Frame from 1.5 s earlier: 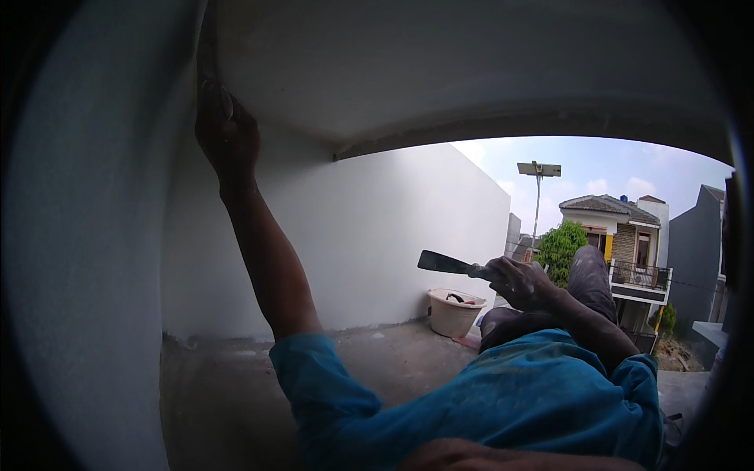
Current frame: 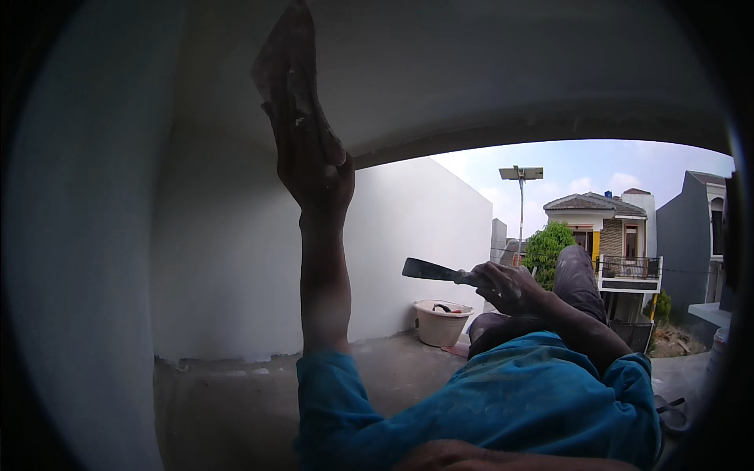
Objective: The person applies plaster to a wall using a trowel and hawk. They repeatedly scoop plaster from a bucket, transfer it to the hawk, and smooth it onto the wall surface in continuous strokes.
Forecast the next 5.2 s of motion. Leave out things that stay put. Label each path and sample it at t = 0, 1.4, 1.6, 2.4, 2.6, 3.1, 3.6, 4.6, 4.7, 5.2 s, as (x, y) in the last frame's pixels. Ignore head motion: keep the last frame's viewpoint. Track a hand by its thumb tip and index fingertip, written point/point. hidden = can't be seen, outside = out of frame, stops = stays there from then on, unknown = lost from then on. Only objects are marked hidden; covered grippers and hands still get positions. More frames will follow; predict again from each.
wide red plastic plaster spreader: (284, 59) (201, 33) (227, 33) (181, 42) (201, 36) (231, 77) (249, 89) (254, 63) (233, 48) (285, 43)
left hand: (317, 111)/(302, 77) (237, 77)/(220, 56) (264, 73)/(257, 44) (188, 70)/(183, 51) (206, 62)/(202, 43) (253, 127)/(248, 105) (255, 129)/(252, 110) (253, 111)/(252, 85) (247, 97)/(244, 64) (298, 78)/(294, 39)

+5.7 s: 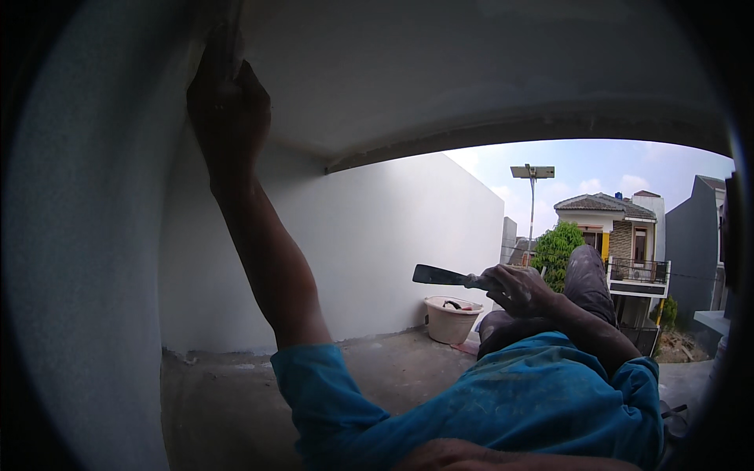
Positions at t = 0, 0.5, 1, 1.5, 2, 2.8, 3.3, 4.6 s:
wide red plastic plaster spreader: (231, 29) outside (391, 3) outside outside outside outside outside
narrow metal putty knife: (455, 278) (457, 279) (464, 276) (457, 278) (469, 275) (483, 270) (490, 268) (497, 261)
left hand: (244, 49)/(237, 20) (303, 35)/outside (379, 47)/outside outside (423, 26)/outside outside outside (453, 48)/outside
right hand: (490, 293)/(487, 279) (491, 295)/(489, 279) (495, 295)/(494, 276) (497, 296)/(498, 276) (499, 294)/(499, 276) (515, 288)/(511, 274) (515, 292)/(518, 273) (527, 290)/(529, 268)

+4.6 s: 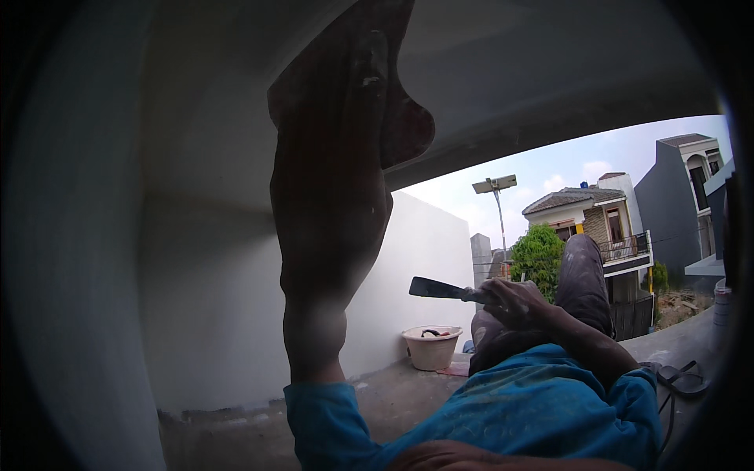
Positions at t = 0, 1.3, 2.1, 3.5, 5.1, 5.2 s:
wide red plastic plaster spreader: (351, 85) (483, 256) (560, 250) hidden hidden hidden
narrow metal putty knife: (452, 291) (449, 263) (486, 288) (454, 278) (458, 282) (458, 282)
left hand: (359, 156)/(367, 95) (464, 271)/(487, 268) (485, 301)/(485, 316) (454, 283)/(458, 294) (459, 289)/(461, 301) (460, 289)/(461, 301)
right hand: (484, 310)/(482, 292) (477, 293)/(498, 280) (557, 290)/(551, 268) unknown

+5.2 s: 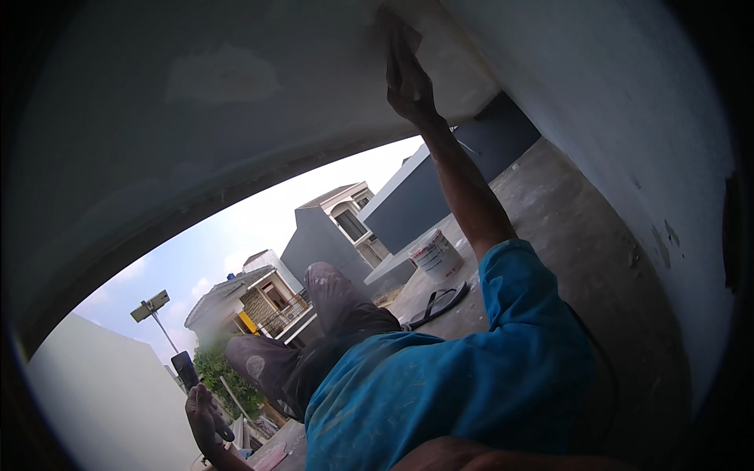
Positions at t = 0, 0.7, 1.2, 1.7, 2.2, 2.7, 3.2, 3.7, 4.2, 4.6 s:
wide red plastic plaster spreader: (398, 34) (441, 12) (450, 20) (426, 41) (432, 52) (417, 41) (442, 25) (440, 18) (431, 37) (425, 9)
right hand: (400, 69)/(400, 34) (443, 40)/(428, 1) (452, 44)/(448, 10) (420, 67)/(428, 44) (432, 44)/(438, 32) (399, 30)/(403, 18) (443, 47)/(441, 15) (436, 44)/(440, 10) (433, 60)/(429, 28) (408, 38)/(420, 5)

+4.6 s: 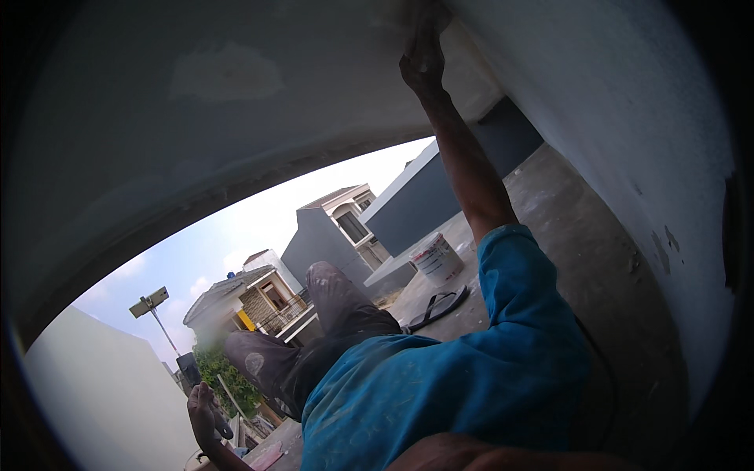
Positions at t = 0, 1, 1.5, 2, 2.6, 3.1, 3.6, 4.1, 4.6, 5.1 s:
wide red plastic plaster spreader: (426, 21) (412, 48) (400, 54) (415, 51) (428, 58) (398, 44) (340, 38) (362, 29) (380, 22) (415, 5)
right hand: (410, 51)/(422, 17) (403, 34)/(410, 15) (395, 27)/(408, 7) (406, 36)/(408, 24) (433, 41)/(442, 30) (396, 17)/outside outside (361, 67)/(361, 5) (370, 50)/(374, 12) (416, 16)/outside

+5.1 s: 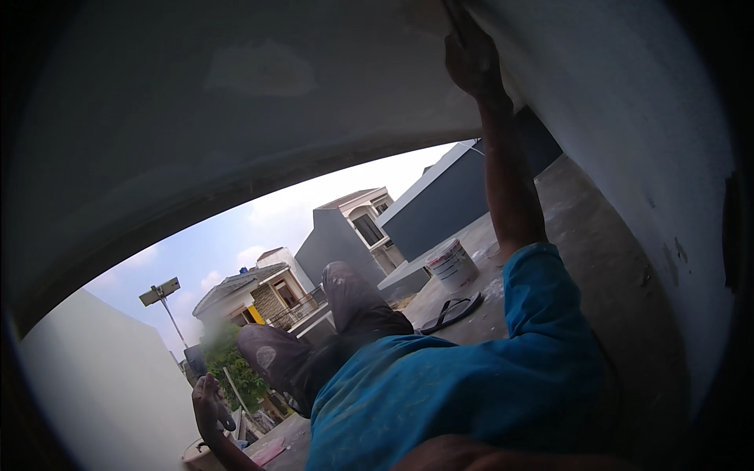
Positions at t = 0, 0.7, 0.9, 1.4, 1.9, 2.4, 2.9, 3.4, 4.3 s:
wide red plastic plaster spreader: (451, 18) (471, 28) (462, 29) (460, 27) (428, 60) (480, 53) (469, 73) (451, 68) (455, 82)
narrow metal putty knife: (200, 372) (200, 371) (203, 370) (208, 371) (215, 375) stops
left hand: (206, 374)/(216, 388) (208, 373)/(217, 386) (209, 372)/(219, 385) (215, 374)/(223, 386) (218, 375)/(228, 385) (220, 369)/(231, 377) (215, 381)/(226, 385) (211, 378)/(220, 388) (216, 383)/(226, 394)
right hand: (451, 27)/outside (463, 54)/(462, 21) (450, 59)/(455, 30) (459, 48)/(461, 18) (431, 64)/(434, 32) (476, 53)/(479, 25) (466, 76)/(464, 44) (453, 64)/(465, 38) (465, 53)/(463, 44)

